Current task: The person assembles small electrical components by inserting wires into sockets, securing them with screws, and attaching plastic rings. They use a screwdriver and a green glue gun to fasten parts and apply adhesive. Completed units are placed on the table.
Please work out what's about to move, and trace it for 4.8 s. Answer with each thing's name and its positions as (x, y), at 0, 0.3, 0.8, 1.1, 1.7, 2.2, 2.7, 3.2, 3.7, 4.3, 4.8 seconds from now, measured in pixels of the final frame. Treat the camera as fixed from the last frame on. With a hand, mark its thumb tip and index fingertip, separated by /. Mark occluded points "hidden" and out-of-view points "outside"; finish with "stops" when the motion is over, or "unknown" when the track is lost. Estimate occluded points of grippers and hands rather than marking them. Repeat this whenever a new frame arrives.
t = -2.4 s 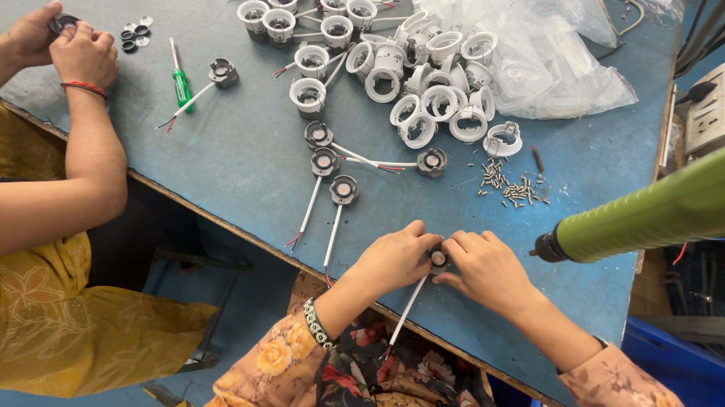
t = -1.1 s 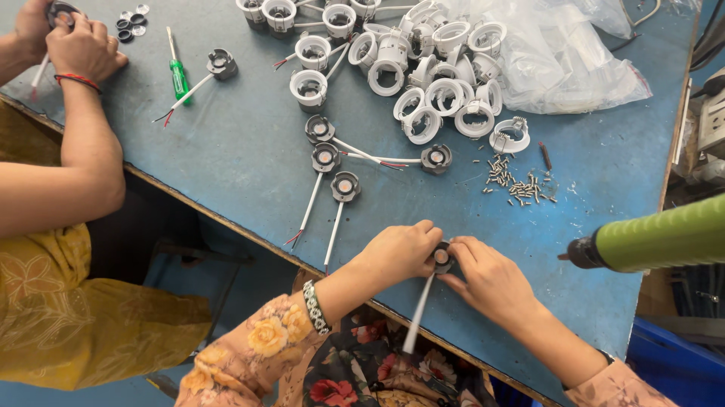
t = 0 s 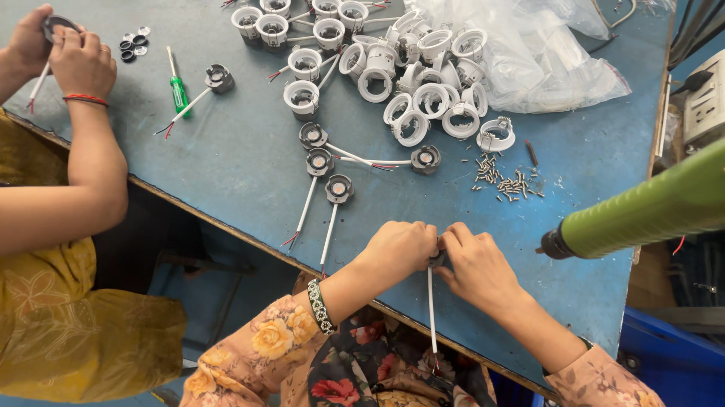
dark round LED module with white cable: (437, 256) (434, 252) (434, 253) (432, 260) (433, 261) (430, 261) (427, 260) (432, 261) (428, 260) (428, 260) (418, 268)
left hand: (427, 257)/(423, 242) (426, 256)/(421, 238) (432, 252)/(416, 243) (419, 253)/(413, 247) (428, 260)/(427, 243) (422, 257)/(428, 252) (422, 262)/(426, 245) (427, 258)/(428, 239) (418, 278)/(430, 244) (416, 267)/(430, 240) (402, 263)/(415, 246)
right hand: (439, 273)/(444, 246) (438, 273)/(442, 249) (428, 290)/(447, 258) (427, 282)/(446, 264) (428, 277)/(445, 261) (427, 279)/(444, 255) (427, 279)/(441, 254) (427, 281)/(444, 263) (426, 277)/(443, 264) (424, 277)/(442, 264) (439, 283)/(453, 261)

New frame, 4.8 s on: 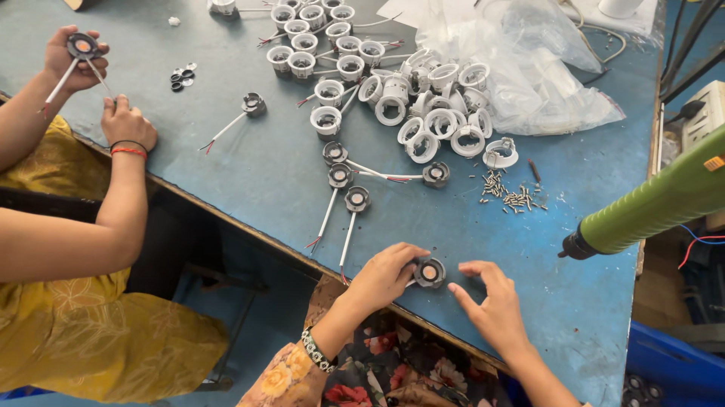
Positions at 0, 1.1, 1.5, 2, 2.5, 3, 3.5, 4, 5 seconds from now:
dark round LED module with white cable: (429, 272) (430, 280) (428, 284) (427, 284) (427, 282) (428, 281) (429, 281) (431, 280) (388, 208)
left hand: (414, 268)/(426, 252) (422, 286)/(431, 269) (416, 276)/(426, 266) (419, 284)/(427, 268) (417, 280)/(426, 265) (419, 279)/(424, 267) (421, 283)/(435, 264) (427, 280)/(439, 261) (406, 237)/(410, 202)
right hand: (450, 288)/(462, 268) (432, 297)/(442, 265) (430, 300)/(437, 267) (428, 299)/(436, 267) (426, 300)/(439, 272) (426, 300)/(437, 273) (427, 294)/(437, 273) (429, 294)/(435, 271) (492, 250)/(485, 258)

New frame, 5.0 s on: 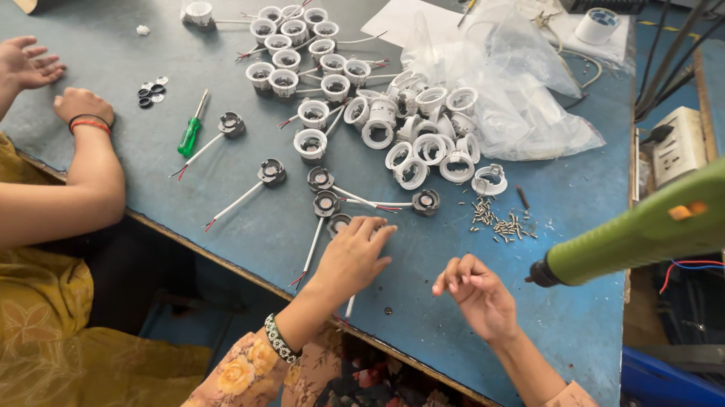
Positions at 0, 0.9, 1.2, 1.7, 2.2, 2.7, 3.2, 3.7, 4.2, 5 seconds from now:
dark round LED module with white cable: (426, 201) (414, 195) (423, 207) (435, 320) (431, 318) (431, 318) (433, 312) stops
left hand: (388, 263)/(392, 227) (407, 214)/(404, 186) (413, 220)/(415, 193) (431, 339)/(423, 307) (421, 321)/(430, 296) (420, 320)/(431, 299) (426, 315)/(430, 296) (432, 314)/(430, 294) (428, 309)/(428, 296) (426, 308)/(433, 287)
right hand: (474, 276)/(468, 284) (495, 327)/(490, 330) (485, 338)/(489, 338) (491, 342)/(495, 349) (432, 347)/(451, 316) (425, 342)/(436, 299) (431, 335)/(436, 292) (437, 328)/(442, 292) (435, 329)/(443, 302) (435, 335)/(445, 305)

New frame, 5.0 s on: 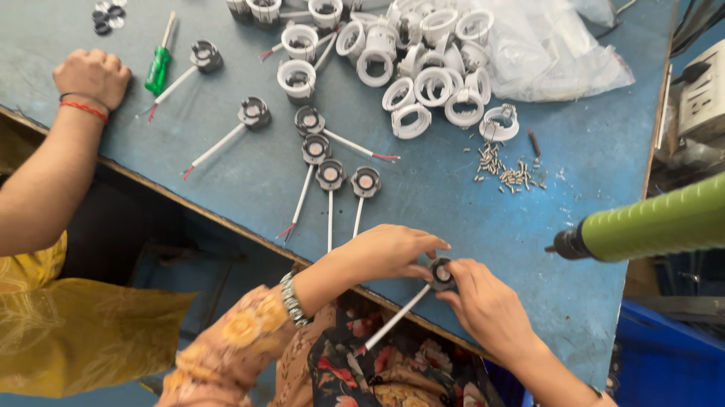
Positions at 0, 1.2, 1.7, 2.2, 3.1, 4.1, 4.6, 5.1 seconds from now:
dark round LED module with white cable: (443, 274) (436, 280) (436, 280) (436, 280) (436, 280) (434, 291) stops
white plastic ring housing with spring clips: (411, 121) (411, 121) (411, 121) (411, 121) (416, 200) (435, 289) stops
left hand: (431, 270)/(440, 248) (366, 295)/(393, 266) (390, 295)/(396, 242) (427, 182)/(435, 152) (405, 199)/(428, 193) (440, 317)/(443, 257) (439, 317)/(441, 259) (432, 318)/(436, 259)
right hand: (439, 297)/(452, 268) (362, 355)/(361, 314) (392, 350)/(389, 281) unknown

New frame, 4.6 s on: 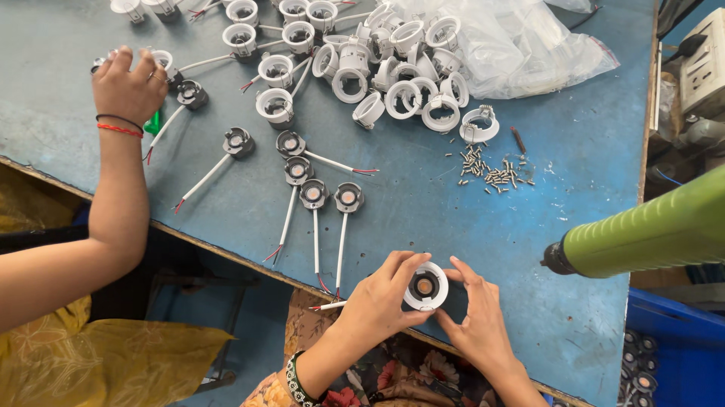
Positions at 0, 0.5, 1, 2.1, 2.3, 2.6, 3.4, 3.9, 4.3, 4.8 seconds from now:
dark round LED module with white cable: (424, 287) (420, 285) (423, 283) (435, 306) (437, 306) (434, 303) (444, 302) (443, 301) (458, 314) (462, 315)
white plastic ring housing with spring clips: (424, 286) (422, 283) (423, 283) (435, 288) (437, 287) (433, 282) (443, 282) (441, 281) (455, 296) (463, 294)
small metal screw: hidden hidden hidden hidden hidden hidden hidden (507, 178) (477, 290) (471, 303)
left hand: (430, 312)/(426, 255) (424, 314)/(422, 255) (423, 311)/(423, 254) (424, 313)/(427, 267) (420, 309)/(426, 269) (428, 313)/(427, 268) (443, 312)/(431, 267) (445, 312)/(430, 266) (462, 324)/(462, 269) (471, 324)/(467, 279)
right hand: (435, 311)/(454, 259) (452, 246)/(440, 228) (433, 237)/(419, 241) (432, 313)/(442, 274) (429, 314)/(444, 274) (426, 314)/(438, 267) (506, 187)/(508, 179) (507, 185)/(509, 179) (484, 299)/(483, 288) (480, 309)/(484, 297)

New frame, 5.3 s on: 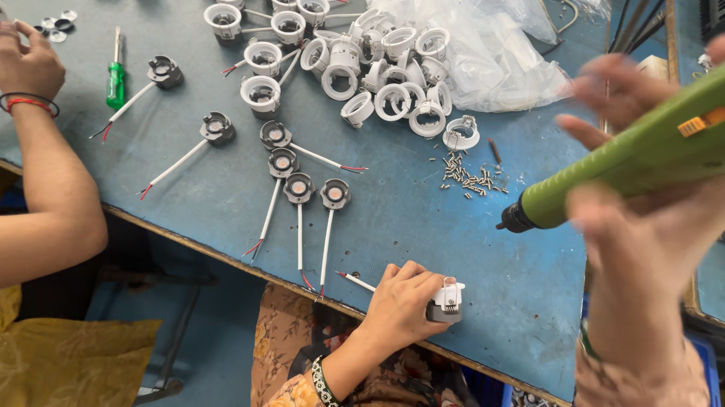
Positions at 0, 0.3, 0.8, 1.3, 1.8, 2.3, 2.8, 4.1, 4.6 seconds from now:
dark round LED module with white cable: (444, 313) (443, 309) (440, 308) (442, 309) (442, 307) (446, 316) (437, 313) (424, 305) (423, 307)
white plastic ring housing with spring clips: (449, 295) (447, 291) (445, 290) (445, 291) (447, 289) (450, 298) (446, 295) (427, 286) (425, 288)
green electric screwdriver: (623, 167) (604, 273) (573, 336) (557, 332) (526, 318) (646, 262) (641, 56) stops
small metal screw: hidden hidden hidden hidden hidden hidden hidden (473, 198) (484, 255)
left hand: (447, 321)/(448, 286) (446, 318)/(448, 282) (446, 317)/(450, 278) (453, 317)/(450, 277) (451, 311)/(449, 275) (457, 331)/(458, 286) (442, 336)/(426, 274) (435, 318)/(438, 272) (442, 325)/(434, 262)
right hand: (609, 185)/(662, 124) (642, 294)/(639, 247) (641, 346)/(604, 327) (600, 341)/(576, 348) (575, 335)/(568, 344) (603, 362)/(660, 317) (445, 334)/(453, 291) (477, 201)/(478, 194) (489, 258)/(486, 254)

